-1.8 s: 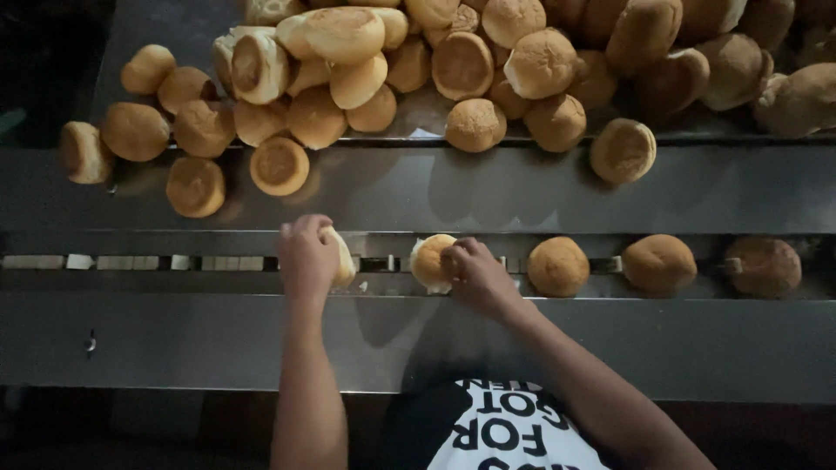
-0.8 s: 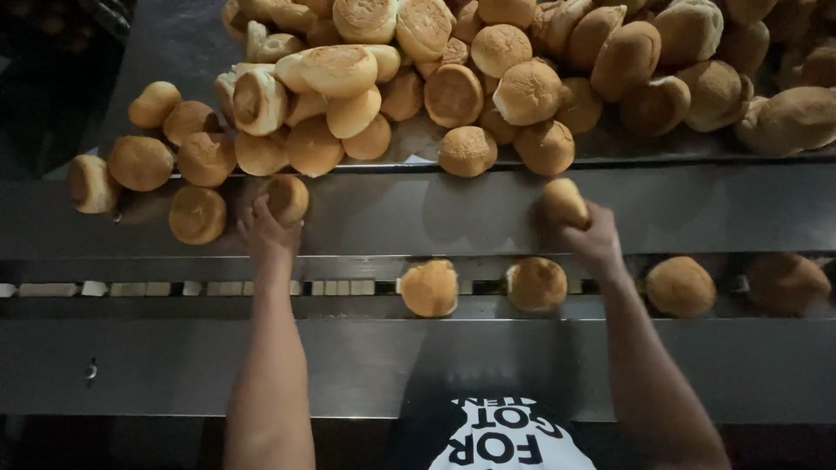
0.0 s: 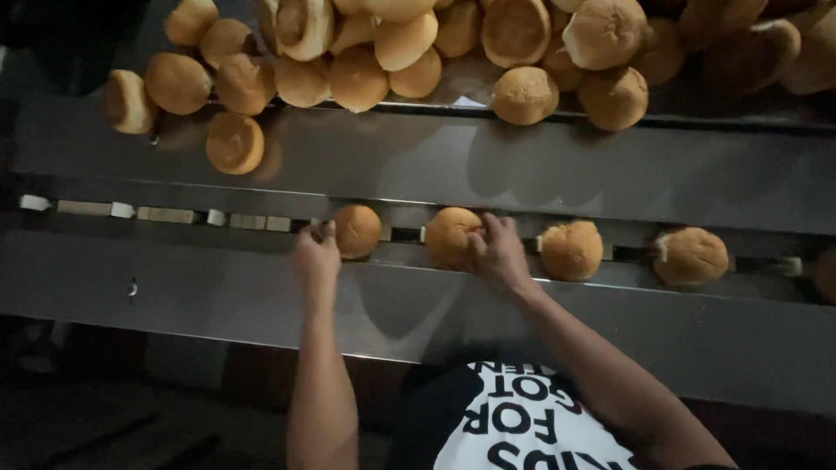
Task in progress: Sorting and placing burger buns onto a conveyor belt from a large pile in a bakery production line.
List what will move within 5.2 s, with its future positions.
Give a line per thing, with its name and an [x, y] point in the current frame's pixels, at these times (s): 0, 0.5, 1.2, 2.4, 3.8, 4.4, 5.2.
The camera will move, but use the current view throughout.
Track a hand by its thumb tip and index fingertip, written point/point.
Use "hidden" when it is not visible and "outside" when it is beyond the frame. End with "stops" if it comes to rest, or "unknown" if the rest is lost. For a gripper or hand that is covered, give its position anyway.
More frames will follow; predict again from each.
golden burger bun: [453, 238] [521, 243] [521, 243] [521, 243] hidden hidden hidden
golden burger bun: [355, 231] [406, 231] [491, 237] [491, 237] [491, 237] hidden hidden
golden burger bun: [614, 98] [614, 98] [527, 163] [737, 248] stops
golden burger bun: [525, 95] [525, 95] [475, 116] outside stops
golden burger bun: [657, 55] [657, 55] [657, 55] [557, 137] [469, 242] outside outside
golden burger bun: [358, 80] [358, 80] [358, 80] [358, 80] [363, 234] [748, 260] [748, 260]
golden burger bun: [405, 40] [405, 40] [405, 40] [405, 40] [405, 40] [405, 40] [441, 48]
left hand: [329, 224]/[321, 232] [402, 219]/[384, 205] [466, 161]/[471, 122] [403, 206]/[383, 178] [362, 255]/[355, 229] [413, 114]/[384, 42] [435, 74]/[425, 42]
right hand: [472, 236]/[484, 218] [598, 127]/[641, 88] [540, 192]/[524, 159] [554, 173]/[579, 115] [473, 275]/[471, 229] [506, 173]/[513, 129] [477, 191]/[497, 139]

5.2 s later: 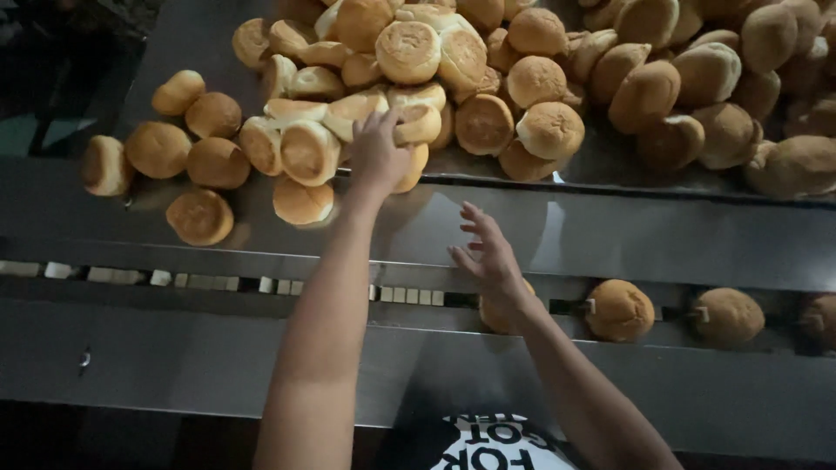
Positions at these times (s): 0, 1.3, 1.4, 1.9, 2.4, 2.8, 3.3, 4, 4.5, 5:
golden burger bun: [550, 131] [603, 303] [609, 308] [819, 334] [819, 334] [819, 334] [819, 334] [819, 334] hidden hidden
golden burger bun: hidden [477, 295] [484, 300] [522, 314] [522, 314] [522, 314] [727, 311] outside outside hidden
golden burger bun: [415, 124] [435, 206] [435, 206] [458, 198] [522, 271] outside stops
golden burger bun: [409, 167] [409, 167] [409, 167] [465, 227] [432, 287] [467, 296] [593, 294] outside stops
golden burger bun: hidden [600, 138] [600, 138] [600, 138] [600, 138] [600, 138] [600, 138] [624, 131] [672, 271] outside
golden burger bun: [525, 162] [525, 162] [525, 162] [525, 162] [525, 162] [525, 162] [525, 162] [635, 155] [556, 252] [559, 288]
left hand: [410, 146]/[401, 119] [472, 298]/[468, 280] [478, 315]/[475, 292] [458, 231]/[416, 201] [414, 304]/[392, 264] [431, 323]/[418, 283] [510, 313]/[495, 277] [578, 199]/[578, 175] [467, 303]/[458, 285] [469, 313]/[458, 310]
right hand: [450, 250]/[467, 203] [584, 334]/[583, 294] [592, 338]/[586, 294] [478, 242]/[486, 196] [506, 275]/[500, 237] [582, 316]/[606, 273] [691, 303]/[721, 307] [595, 153]/[608, 133] [574, 330]/[568, 295] [579, 263]/[570, 245]

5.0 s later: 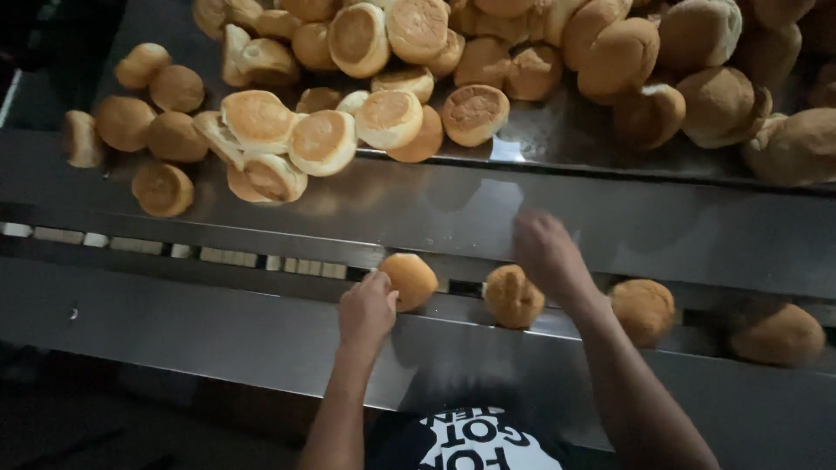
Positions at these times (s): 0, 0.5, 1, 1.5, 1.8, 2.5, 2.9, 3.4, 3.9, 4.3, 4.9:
golden burger bun: [408, 281] [495, 288] [495, 288] [495, 288] [495, 288] [495, 288] [495, 288] hidden hidden hidden hidden
golden burger bun: [474, 115] [458, 137] [445, 266] [421, 297] [421, 297] [421, 297] [421, 297] [421, 297] [421, 297] hidden hidden
golden burger bun: [419, 136] [419, 136] [413, 165] [346, 276] [349, 313] stops
pale-sided burger bun: [388, 119] [388, 119] [388, 119] [388, 119] [388, 119] [416, 212] [387, 290] [613, 331] stops
golden burger bun: [402, 82] [402, 82] [402, 82] [402, 82] [402, 82] [427, 170] [421, 170] [402, 170] [408, 284] [677, 419] [677, 419]
pale-sided burger bun: [323, 142] [323, 142] [323, 142] [323, 142] [323, 142] [332, 160] [338, 179] [338, 179] [306, 184] [340, 184] [263, 71]
pale-sided burger bun: [257, 120] [257, 120] [257, 120] [257, 120] [257, 120] [257, 120] [257, 120] [257, 120] [355, 181] [410, 161] [591, 161]
golden burger bun: hidden hidden hidden hidden hidden hidden hidden hidden hidden [427, 210] [430, 180]
golden burger bun: hidden hidden hidden hidden hidden hidden hidden hidden hidden [384, 256] [413, 243]
left hand: [396, 294]/[387, 290] [421, 183]/[407, 138] [415, 190]/[404, 155] [364, 305]/[361, 270] [369, 235]/[351, 195] [326, 174]/[317, 154] [345, 217]/[324, 183] [339, 205]/[324, 170] [299, 186]/[302, 165] [339, 167]/[351, 150] [255, 78]/[275, 54]
right hand: [521, 249]/[512, 228] [460, 165]/[461, 148] [479, 277]/[475, 271] [504, 279]/[513, 265] [434, 218]/[439, 173] [440, 193]/[437, 196] [430, 272]/[430, 259] [418, 210]/[408, 168] [454, 266]/[457, 258] [431, 223]/[489, 156] [626, 161]/[660, 135]

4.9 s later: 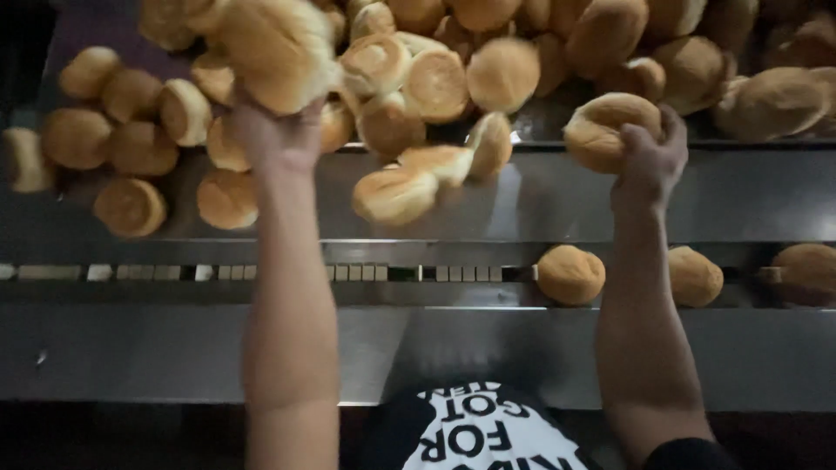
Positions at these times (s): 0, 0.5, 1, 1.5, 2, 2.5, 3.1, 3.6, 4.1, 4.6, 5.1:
pale-sided burger bun: [278, 52] [359, 205] [376, 288] [657, 336] [657, 336] [657, 336] [657, 336] [657, 336] [657, 336] hidden hidden
pale-sided burger bun: [611, 131] [548, 275] outside outside outside outside hidden hidden hidden hidden hidden
golden burger bun: [438, 166] [438, 166] [486, 240] [514, 263] [638, 281] [780, 333] [780, 333] [780, 333] hidden hidden hidden
golden burger bun: [395, 195] [395, 195] [395, 195] [451, 239] [408, 269] [490, 288] [547, 328] [547, 328] [547, 328] [547, 328] hidden
golden burger bun: hidden [458, 169] [458, 169] [474, 208] [503, 213] [503, 213] [429, 255] [344, 292] [350, 307] stops
dented burger bun: [489, 145] [489, 145] [489, 145] [529, 202] [547, 185] [553, 186] [489, 271] [447, 292] [467, 312] stops
golden burger bun: [503, 74] [503, 74] [503, 74] [503, 74] [503, 74] [503, 74] [503, 74] [503, 74] [531, 126] [401, 255] [402, 276]
creased burger bun: [229, 198] [229, 198] [229, 198] [229, 198] [229, 198] [229, 198] [229, 198] [229, 198] [229, 198] [222, 190] [277, 280]
left hand: [248, 67]/[265, 41] [312, 207]/[328, 200] [341, 275]/[339, 276] [441, 255]/[447, 215] [400, 272]/[372, 241] [462, 268]/[449, 234] [410, 257]/[406, 233] [330, 267]/[310, 263] [365, 249]/[341, 234] [256, 204]/[202, 182] [308, 303]/[300, 263]
right hand: [629, 131]/[657, 104] [545, 272]/[550, 245] [484, 269]/[476, 221] [500, 230]/[492, 236] [622, 255]/[623, 268] [554, 235]/[565, 182] [500, 241]/[497, 244] [472, 259]/[484, 252] [530, 155]/[544, 103] [424, 253]/[423, 234] [431, 273]/[439, 248]

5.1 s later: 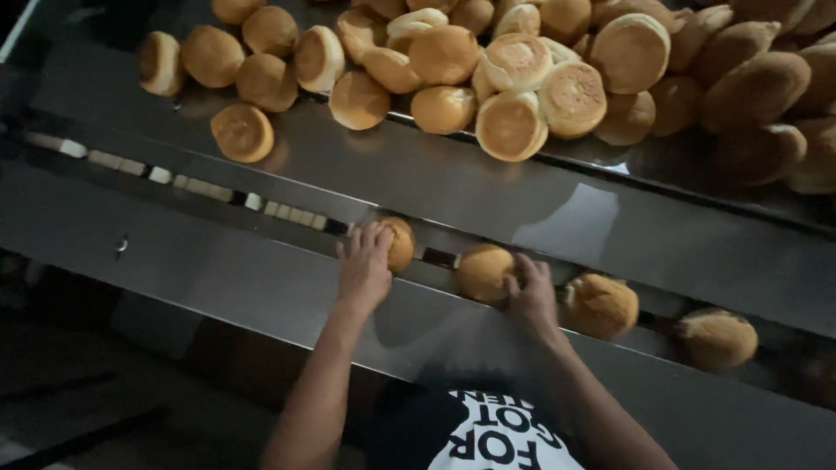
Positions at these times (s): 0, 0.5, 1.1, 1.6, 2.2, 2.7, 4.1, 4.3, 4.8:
golden burger bun: [485, 273] [531, 286] [531, 286] [531, 286] [531, 286] hidden hidden hidden hidden
creased burger bun: [391, 244] outside outside outside outside outside hidden hidden hidden
pale-sided burger bun: [511, 125] [504, 122] [517, 279] [489, 267] [667, 331] stops
golden burger bun: hidden hidden [582, 193] [582, 193] [576, 223] [465, 273] [727, 338] stops
pale-sided burger bun: hidden hidden [523, 174] [523, 174] [515, 179] [446, 176] [442, 245] [396, 249] [420, 189]
pale-sided burger bun: hidden hidden hidden hidden hidden [582, 192] [634, 311] [612, 307] outside
golden burger bun: hidden hidden hidden hidden hidden hidden hidden [468, 257] [551, 286]
pale-sided burger bun: hidden hidden hidden hidden hidden hidden [551, 221] [551, 221] [623, 213]
left hand: [386, 274]/[388, 234] [438, 189]/[416, 150] [481, 127]/[477, 137] [479, 194]/[465, 177] [510, 206]/[506, 172] [425, 173]/[436, 185] [425, 244]/[431, 246] [382, 249]/[392, 254] [545, 264]/[499, 219]
right hand: [505, 278]/[518, 255] [517, 123]/[535, 123] [510, 288]/[499, 259] [478, 310]/[467, 300] [591, 213]/[586, 210] [470, 263]/[469, 263] [613, 289]/[610, 290] [591, 274]/[581, 291] [577, 251]/[587, 204]

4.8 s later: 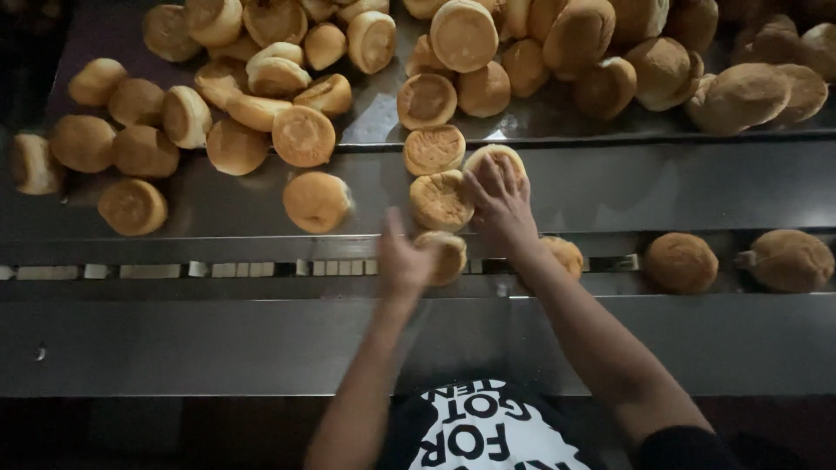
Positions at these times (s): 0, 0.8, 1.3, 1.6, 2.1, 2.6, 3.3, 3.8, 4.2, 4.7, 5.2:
pale-sided burger bun: [317, 202] [317, 202] [317, 202] [317, 202] [317, 202] [317, 202] [317, 202] [462, 261] [531, 262] [592, 261] [655, 260]
golden burger bun: [440, 257] outside outside outside outside outside outside hidden hidden hidden hidden
pale-sided burger bun: [495, 172] [553, 263] outside outside outside outside outside outside hidden hidden hidden
golden burger bun: [441, 200] [438, 265] [452, 275] [443, 144] stops
golden burger bun: [434, 149] [505, 191] [602, 198] [592, 233] [714, 248] [805, 264] [805, 264] [805, 264] [805, 264] hidden hidden
golden burger bun: [427, 102] [476, 150] [547, 156] [515, 183] [521, 229] [588, 281] [627, 263] outside outside outside hidden
golden burger bun: hidden [440, 109] [482, 123] [471, 143] [447, 178] [495, 279] [495, 261] [664, 262] stops
golden burger bun: [742, 98] [742, 98] [742, 98] [742, 98] [742, 98] [742, 98] [742, 98] [742, 98] [747, 95] [612, 251] [536, 262]
pale-sided burger bun: hidden hidden hidden hidden hidden hidden hidden hidden hidden [550, 252] [443, 261]
left hand: [443, 240]/[392, 211] [452, 237]/[453, 215] [466, 260]/[459, 228] [515, 184]/[486, 204] [502, 236]/[475, 211] [529, 294]/[546, 270] [521, 294]/[528, 268] [491, 278]/[485, 245] [552, 273]/[533, 242] [565, 253]/[524, 236] [458, 284]/[427, 251]
right hand: [474, 219]/[463, 173] [564, 249]/[583, 231] [565, 205]/[573, 191] [526, 243]/[522, 220] [617, 294]/[633, 245] [574, 300]/[563, 264] [612, 284]/[618, 256] [734, 143]/[790, 109] [723, 118]/[790, 75] [626, 269]/[613, 245] [563, 299]/[551, 262]

